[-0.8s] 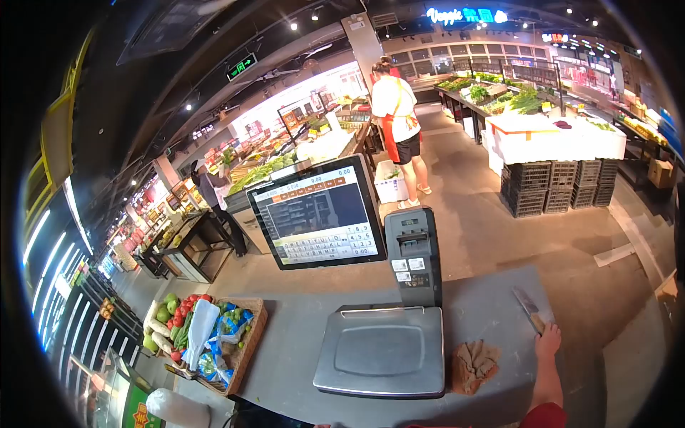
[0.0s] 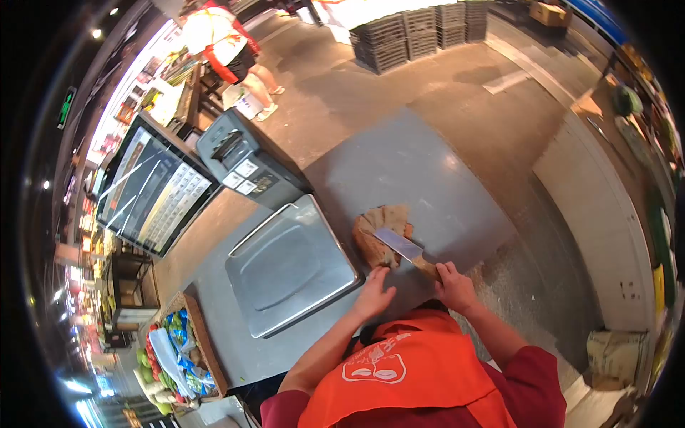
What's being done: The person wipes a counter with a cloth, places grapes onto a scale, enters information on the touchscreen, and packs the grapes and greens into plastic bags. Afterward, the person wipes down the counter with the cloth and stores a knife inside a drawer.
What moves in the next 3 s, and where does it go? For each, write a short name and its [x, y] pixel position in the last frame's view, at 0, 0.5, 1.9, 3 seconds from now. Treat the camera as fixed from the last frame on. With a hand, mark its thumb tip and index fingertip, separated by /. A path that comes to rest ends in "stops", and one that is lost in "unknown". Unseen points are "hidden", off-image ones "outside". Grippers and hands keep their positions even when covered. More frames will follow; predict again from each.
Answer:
wooden-handled knife: [408, 251] [408, 247] [563, 299] hidden
drawer with white front: hidden hidden [442, 278] [460, 294]
left hand: [393, 289]/[385, 268] [393, 285]/[388, 265] [433, 295]/[439, 294] [448, 298]/[449, 296]
right hand: [437, 283]/[440, 269] [431, 266]/[418, 270] [568, 323]/[569, 315] [521, 261]/[519, 259]

